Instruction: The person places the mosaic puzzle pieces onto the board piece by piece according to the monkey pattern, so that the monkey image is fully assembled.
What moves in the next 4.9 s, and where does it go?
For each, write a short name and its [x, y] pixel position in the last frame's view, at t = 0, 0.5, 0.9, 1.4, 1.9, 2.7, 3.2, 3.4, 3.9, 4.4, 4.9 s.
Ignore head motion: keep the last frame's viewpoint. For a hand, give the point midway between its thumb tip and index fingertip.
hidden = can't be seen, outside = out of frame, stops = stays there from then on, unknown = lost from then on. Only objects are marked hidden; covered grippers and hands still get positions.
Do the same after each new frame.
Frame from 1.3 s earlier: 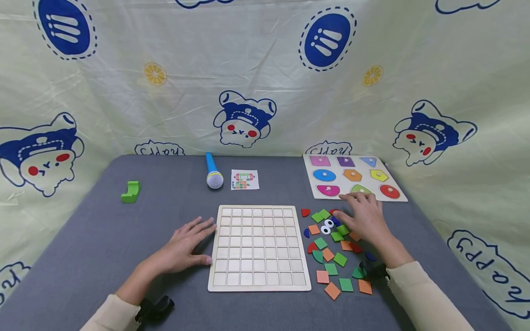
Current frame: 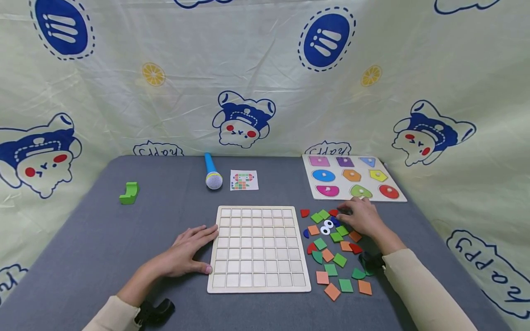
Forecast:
red quarter-circle tile: [334, 212] [334, 212] [334, 211] [322, 205] [286, 212] [242, 221] [237, 221] stops
right hand: [345, 211] [345, 212] [345, 211] [333, 206] [298, 213] [256, 221] [250, 221] [250, 221] [250, 220] [253, 218] [282, 213]

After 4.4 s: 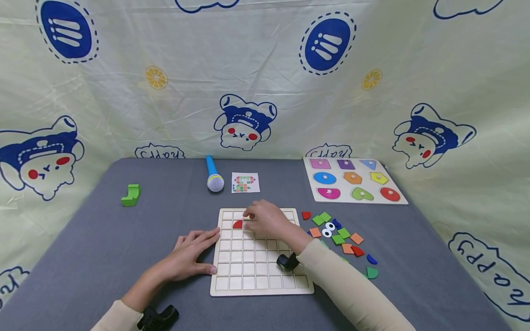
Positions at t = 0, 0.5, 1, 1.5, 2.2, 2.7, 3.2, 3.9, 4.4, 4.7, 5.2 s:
light green square tile: [318, 220] [318, 220] [318, 220] [318, 220] [317, 220] [316, 219] [307, 217] [268, 224] [251, 223] stops
right hand: [255, 220] [283, 216] [316, 215] [323, 218] [323, 220] [325, 220] [316, 218] [280, 224] [262, 222] stops

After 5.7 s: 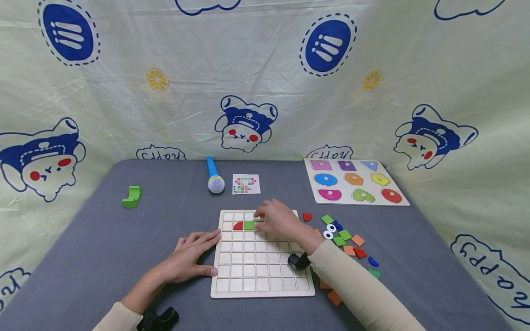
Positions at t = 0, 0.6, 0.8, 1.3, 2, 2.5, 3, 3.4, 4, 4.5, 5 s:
light green square tile: [327, 220] [327, 219] [327, 219] [327, 219] [323, 222] [320, 221] [295, 221] [273, 223] [260, 225] stops
right hand: [265, 222] [309, 214] [320, 214] [333, 218] [332, 221] [330, 220] [305, 222] [284, 223] [271, 226] stops

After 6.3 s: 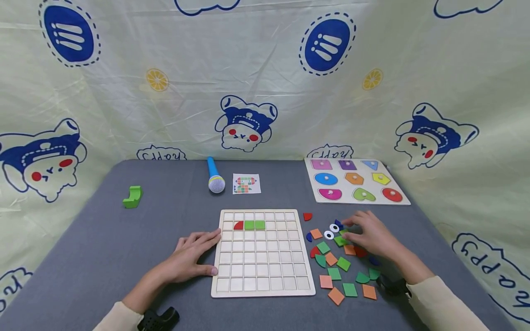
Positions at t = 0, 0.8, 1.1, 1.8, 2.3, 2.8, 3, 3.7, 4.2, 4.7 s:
light green square tile: [345, 234] [346, 235] [346, 236] [335, 230] [303, 226] [280, 225] [276, 225] [271, 224] stops
right hand: [350, 229] [354, 235] [356, 236] [346, 231] [314, 228] [291, 225] [287, 225] [282, 225] [282, 225] [290, 222]

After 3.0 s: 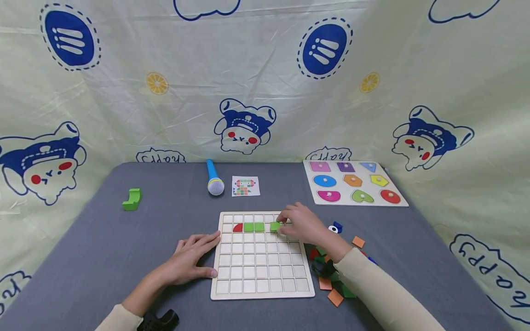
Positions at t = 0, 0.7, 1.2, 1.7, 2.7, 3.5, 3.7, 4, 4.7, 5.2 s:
red quarter-circle tile: [306, 218] [306, 218] [306, 218] [306, 218] [306, 218] [305, 219] [305, 219] [305, 218] [286, 221] [280, 224]
right hand: [286, 226] [281, 227] [281, 227] [289, 223] [322, 222] [311, 221] [311, 221] [311, 221] [293, 224] [286, 226]

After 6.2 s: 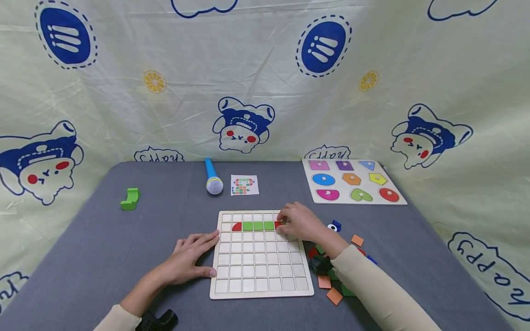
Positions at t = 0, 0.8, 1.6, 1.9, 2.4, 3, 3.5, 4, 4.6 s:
blue semicircle tile: hidden hidden [307, 237] [307, 238] [295, 235] [252, 237] [233, 235] [228, 235] [228, 236]
right hand: [286, 225] [309, 231] [314, 238] [315, 239] [302, 237] [262, 238] [243, 235] [238, 235] [237, 236]

